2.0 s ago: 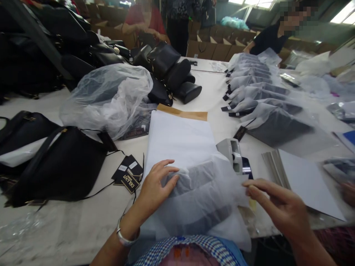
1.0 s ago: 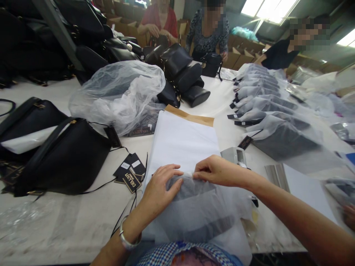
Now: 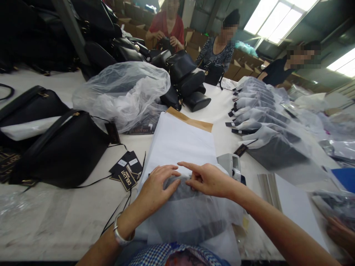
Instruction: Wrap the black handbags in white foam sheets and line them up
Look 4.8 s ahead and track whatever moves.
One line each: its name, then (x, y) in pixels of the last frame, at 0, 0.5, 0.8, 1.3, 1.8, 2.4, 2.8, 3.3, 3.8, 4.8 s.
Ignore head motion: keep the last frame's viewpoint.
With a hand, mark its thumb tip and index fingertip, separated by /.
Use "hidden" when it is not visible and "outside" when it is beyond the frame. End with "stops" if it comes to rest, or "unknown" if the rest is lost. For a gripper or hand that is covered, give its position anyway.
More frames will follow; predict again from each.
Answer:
black handbag wrapped in white foam: (187, 208) (190, 207) (192, 206) (197, 199) (208, 200) (212, 205) (211, 207) (211, 210) (209, 210) (210, 206)
left hand: (179, 181)/(181, 176) (179, 181)/(181, 176) (176, 182)/(170, 161) (180, 194)/(171, 165) (176, 215)/(181, 201) (174, 221)/(176, 211) (168, 221)/(174, 224) (173, 218)/(177, 218) (169, 217)/(174, 209) (172, 209)/(179, 207)
right hand: (189, 183)/(179, 164) (196, 170)/(197, 155) (217, 174)/(215, 167) (230, 178)/(228, 165) (242, 216)/(257, 196) (193, 224)/(192, 203) (197, 217)/(194, 217) (194, 216)/(194, 217) (192, 209)/(190, 207) (277, 196)/(272, 187)

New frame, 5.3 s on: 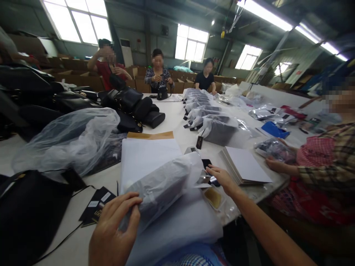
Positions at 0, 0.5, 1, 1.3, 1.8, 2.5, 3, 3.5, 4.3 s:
black handbag wrapped in white foam: (160, 189) (161, 188) (162, 188) (161, 189) (149, 200) (144, 205) (149, 203) (155, 198) (162, 191)
left hand: (136, 208)/(140, 202) (137, 208)/(139, 202) (136, 207)/(140, 203) (134, 207)/(140, 204) (133, 213)/(141, 208) (133, 217)/(140, 211) (133, 219)/(142, 214) (133, 212)/(140, 207) (129, 219)/(129, 213)
right hand: (206, 167)/(205, 172) (211, 171)/(210, 172) (210, 183)/(209, 185) (219, 182)/(219, 178) (154, 207)/(150, 209) (145, 212)/(129, 200) (150, 205)/(130, 187) (156, 204)/(144, 188) (157, 209)/(143, 193)

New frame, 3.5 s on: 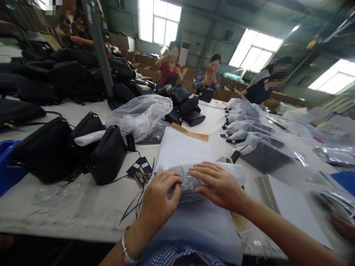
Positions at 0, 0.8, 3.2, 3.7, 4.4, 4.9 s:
black handbag wrapped in white foam: (197, 182) (202, 180) hidden hidden (195, 182) (185, 187)
left hand: (177, 184)/(183, 183) (173, 187)/(174, 183) unknown
right hand: (196, 187)/(189, 170) (192, 192)/(185, 174) (250, 195)/(241, 193) unknown

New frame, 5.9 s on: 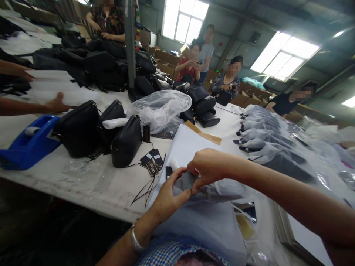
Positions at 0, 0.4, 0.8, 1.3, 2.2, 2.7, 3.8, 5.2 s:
black handbag wrapped in white foam: (202, 186) (207, 182) (200, 177) (193, 172) (196, 145) (191, 145) (285, 163) (255, 156)
left hand: (191, 190)/(187, 169) (189, 184)/(186, 167) (186, 167)/(183, 156) (192, 163)/(189, 157) (185, 149)/(180, 136) (195, 139)/(186, 129) (253, 138)/(248, 137) (205, 150)/(208, 147)
right hand: (192, 191)/(198, 176) (197, 158)/(201, 157) (215, 179)/(208, 165) (210, 191)/(209, 172) (217, 146)/(217, 136) (220, 142)/(219, 137) (314, 167)/(313, 163) unknown

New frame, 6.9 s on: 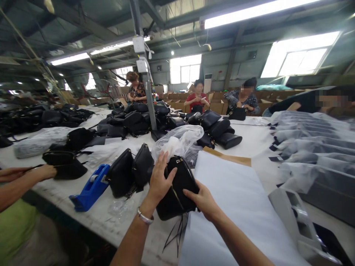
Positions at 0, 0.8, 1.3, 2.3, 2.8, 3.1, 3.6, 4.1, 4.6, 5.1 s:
black handbag with tag: (177, 188) (237, 213) (235, 214) (235, 216) (237, 219) (235, 218) (236, 218) (237, 221) (236, 217) (236, 224)
white foam sheet: (230, 207) (230, 207) (230, 207) (230, 207) (230, 207) (230, 207) (230, 207) (230, 207) (220, 173) (236, 174)
left hand: (175, 169)/(169, 153) (188, 208)/(176, 194) (213, 208)/(210, 195) (207, 210)/(201, 196) (232, 227)/(222, 200) (232, 228)/(221, 200) (230, 227)/(220, 201) (224, 223)/(221, 202) (221, 224)/(220, 202) (219, 188)/(221, 172)
right hand: (183, 190)/(184, 179) (271, 254)/(246, 237) (261, 232)/(264, 215) (261, 235)/(265, 218) (267, 245)/(270, 227) outside (339, 260)/(337, 258) (237, 172)/(236, 168) (237, 168)/(235, 168) (258, 186)/(254, 185)

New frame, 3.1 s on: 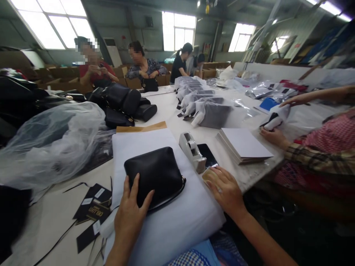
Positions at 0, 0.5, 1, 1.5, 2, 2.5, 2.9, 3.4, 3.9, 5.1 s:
white foam sheet: (172, 214) (172, 214) (172, 214) (135, 148) (134, 142) (147, 164) (154, 165) (153, 170) (163, 216) (156, 179)
left hand: (150, 190)/(136, 174) (149, 191)/(135, 175) (145, 191)/(135, 176) (147, 193)/(136, 176) (123, 166)/(113, 148) (139, 180)/(144, 180) (141, 186)/(146, 184) (152, 203)/(157, 186) (152, 203)/(157, 186) (149, 195)/(153, 188)
right hand: (208, 181)/(204, 174) (200, 160)/(200, 159) (153, 138)/(152, 134) (152, 133)/(151, 135) (158, 141)/(154, 142) (167, 165)/(156, 158) (176, 169)/(166, 171) (189, 193)/(180, 191) (188, 230)/(187, 227) (170, 175)/(171, 175)

